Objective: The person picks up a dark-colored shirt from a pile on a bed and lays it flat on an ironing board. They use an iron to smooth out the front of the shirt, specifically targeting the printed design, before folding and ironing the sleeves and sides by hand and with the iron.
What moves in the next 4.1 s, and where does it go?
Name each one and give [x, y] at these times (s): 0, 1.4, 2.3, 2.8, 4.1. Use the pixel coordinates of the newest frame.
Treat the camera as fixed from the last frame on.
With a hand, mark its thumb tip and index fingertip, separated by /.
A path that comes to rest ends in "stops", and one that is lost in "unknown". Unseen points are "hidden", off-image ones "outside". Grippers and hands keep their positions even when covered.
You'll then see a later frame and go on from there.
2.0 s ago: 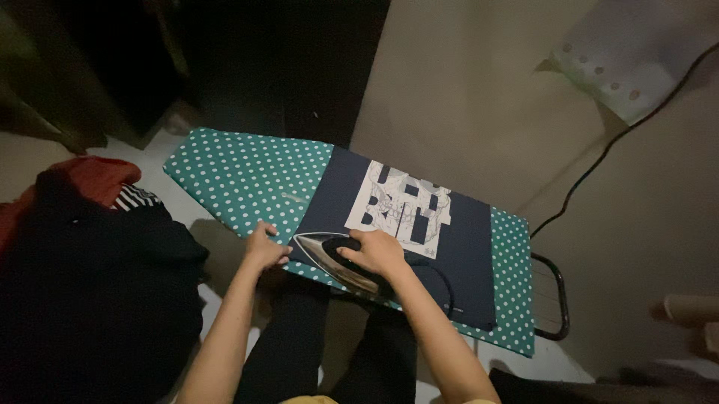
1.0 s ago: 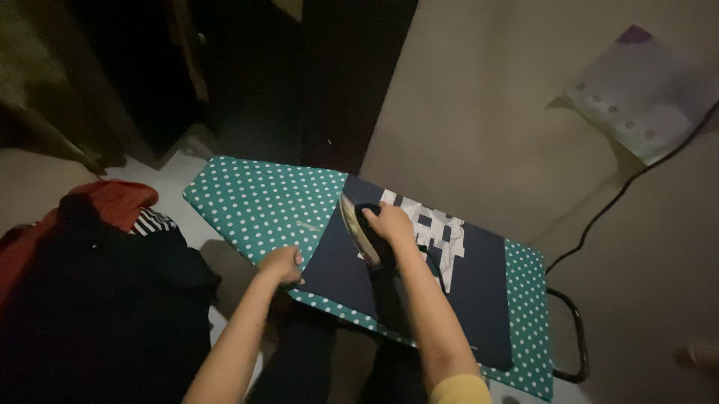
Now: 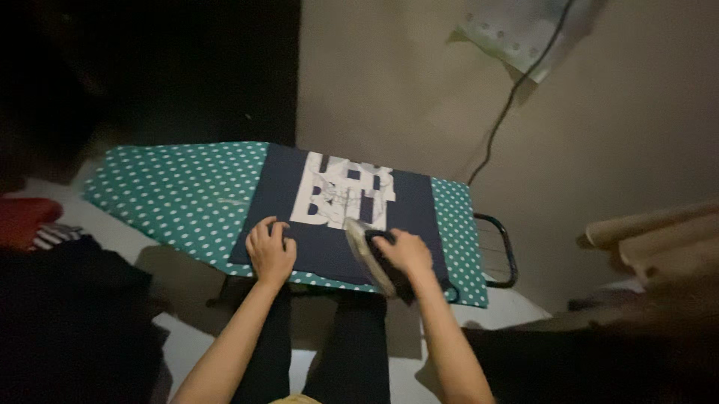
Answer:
black and silver iron: [380, 258] [366, 239] [379, 244] [379, 244] [293, 238]
left hand: [288, 239]/[284, 226] [283, 261]/[284, 252] [281, 258]/[275, 261] [286, 255]/[283, 262] [234, 254]/[223, 249]
right hand: [376, 240]/[393, 232] [358, 223]/[371, 208] [308, 249]/[308, 246] [306, 247]/[306, 245] [279, 222]/[308, 217]

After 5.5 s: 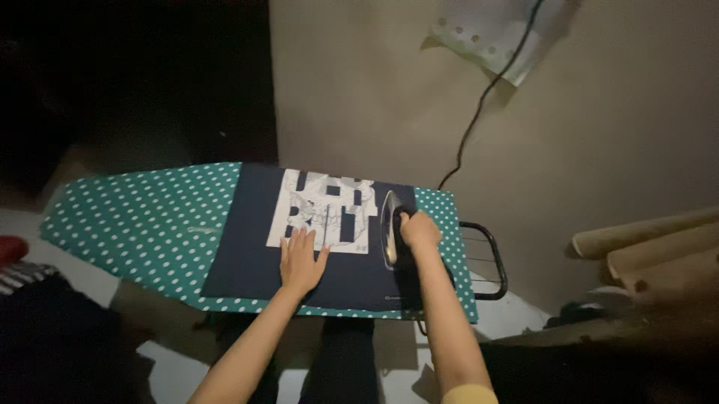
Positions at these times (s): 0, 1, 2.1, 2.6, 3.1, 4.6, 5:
black and silver iron: [399, 232] [493, 265] [496, 258] [496, 258] [496, 258] [487, 257] [437, 252]
navy printed T-shirt: [318, 233] [318, 233] [335, 227] [325, 245] [317, 253] stops
left hand: [326, 248]/[311, 231] [372, 251]/[360, 231] [235, 239]/[222, 242] [214, 269]/[221, 253] [203, 317]/[193, 305] [371, 262]/[366, 236] [322, 232]/[314, 210]
right hand: [403, 214]/[419, 222] [493, 245]/[508, 251] [428, 258]/[434, 264] [437, 297]/[448, 308] [433, 325]/[448, 329] [490, 253]/[503, 250] [435, 230]/[447, 228]

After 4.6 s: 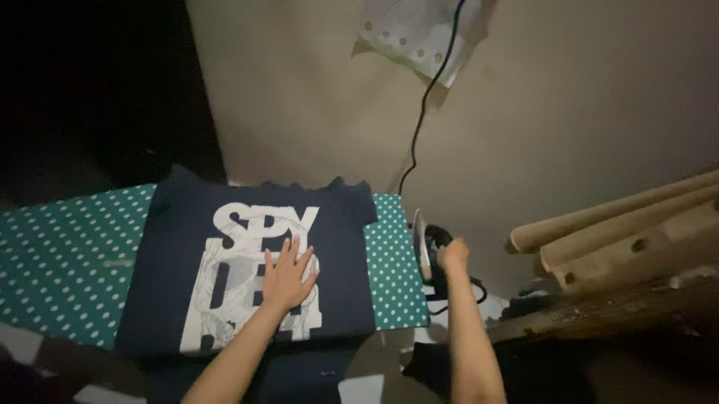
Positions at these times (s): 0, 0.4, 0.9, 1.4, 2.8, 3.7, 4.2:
black and silver iron: [435, 254] [378, 256] [295, 226] [320, 253] [204, 245] [180, 244] [174, 265]
left hand: [315, 273]/[309, 246] [262, 248]/[251, 225] [252, 251]/[239, 225] [253, 252]/[239, 227] [160, 224]/[151, 224] [138, 266]/[130, 262] [126, 267]/[121, 264]
right hand: [439, 248]/[452, 244] [378, 233]/[393, 229] [297, 207]/[316, 205] [326, 237]/[344, 233] [213, 233]/[234, 221] [189, 230]/[212, 220] [192, 249]/[212, 232]

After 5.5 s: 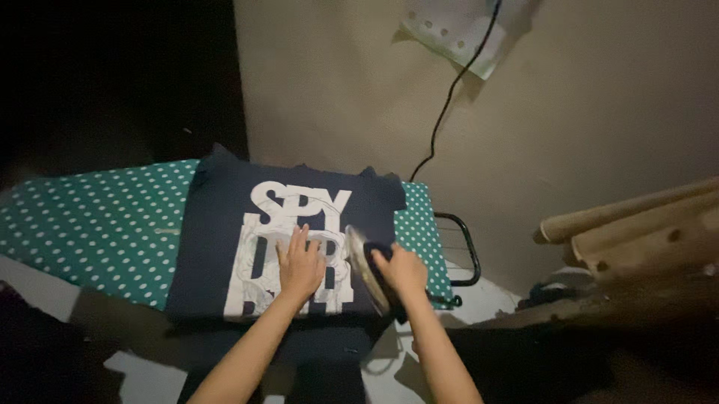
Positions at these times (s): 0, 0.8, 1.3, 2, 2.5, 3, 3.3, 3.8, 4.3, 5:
black and silver iron: [374, 273] [454, 255] [452, 248] [467, 247] stops
navy printed T-shirt: [286, 247] [286, 247] [286, 247] [302, 242] [305, 245] [272, 265] [273, 263] [256, 264] stops
left hand: [322, 257]/[317, 242] [349, 256]/[338, 231] [351, 253]/[338, 231] [227, 243]/[208, 236] [216, 251]/[222, 233] [151, 281]/[133, 279] [289, 243]/[288, 228] [346, 214]/[345, 199] [321, 193]/[317, 186] [377, 251]/[377, 219]
right hand: [372, 254]/[393, 253] [451, 235]/[469, 243] [451, 226]/[469, 233] [378, 251]/[383, 245] [393, 246]/[399, 247] [374, 307]/[379, 305] [387, 249]/[401, 256] [406, 238]/[414, 229] [398, 211]/[400, 209] [387, 268]/[391, 263]

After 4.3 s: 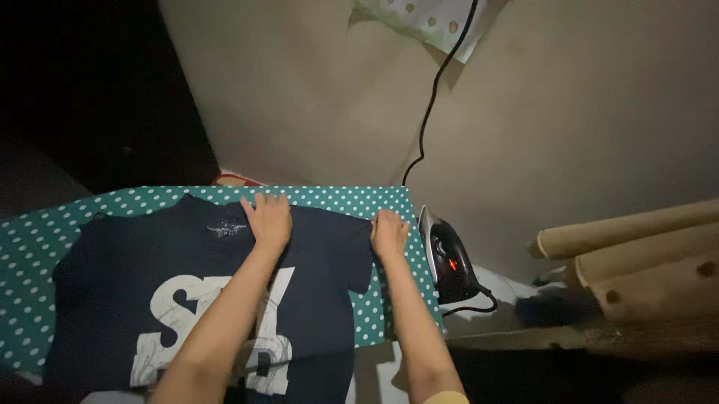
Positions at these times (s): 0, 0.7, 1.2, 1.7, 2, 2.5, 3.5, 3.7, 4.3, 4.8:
black and silver iron: [448, 258] [448, 258] [448, 258] [442, 262] [437, 259] [357, 251] [353, 271] [346, 256] [339, 249] [355, 292]
left hand: [285, 211]/[280, 203] [352, 274]/[351, 236] [349, 286]/[339, 226] [343, 302]/[326, 297] [343, 303]/[324, 301] [330, 297]/[319, 296] [301, 206]/[291, 203] [300, 205]/[296, 196] [303, 264]/[295, 244] [330, 295]/[317, 296]
right hand: [376, 223]/[379, 220] [363, 295]/[367, 288] [350, 242]/[365, 222] [442, 253]/[460, 250] [434, 235]/[456, 237] [356, 228]/[376, 230] [350, 256]/[370, 257] [343, 240]/[364, 240] [334, 228]/[356, 230] [352, 267]/[375, 267]

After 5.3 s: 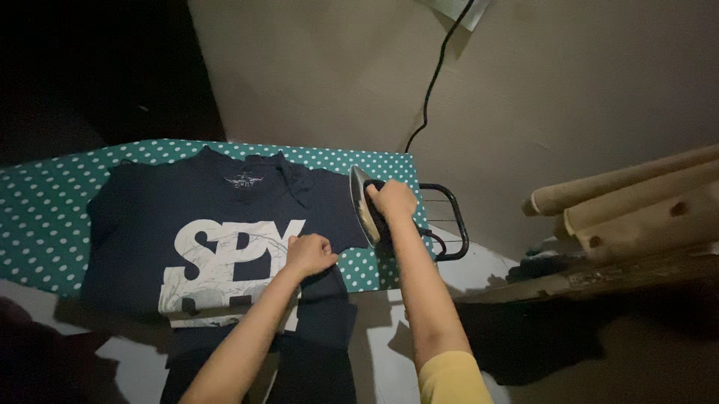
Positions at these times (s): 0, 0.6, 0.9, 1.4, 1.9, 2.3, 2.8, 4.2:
black and silver iron: [371, 209] [360, 207] [354, 206] [352, 227] [348, 220] [343, 201] [371, 208] [455, 224]
left hand: [334, 258]/[324, 260] [335, 256]/[328, 258] [335, 256]/[327, 258] [335, 252]/[327, 253] [315, 228]/[307, 206] [315, 224]/[305, 204] [314, 224]/[306, 207] [369, 188]/[367, 184]
right hand: [369, 187]/[388, 192] [358, 183]/[376, 190] [352, 183]/[370, 192] [350, 211]/[371, 215] [345, 205]/[368, 206] [340, 179]/[359, 186] [367, 188]/[385, 196] [418, 204]/[427, 205]

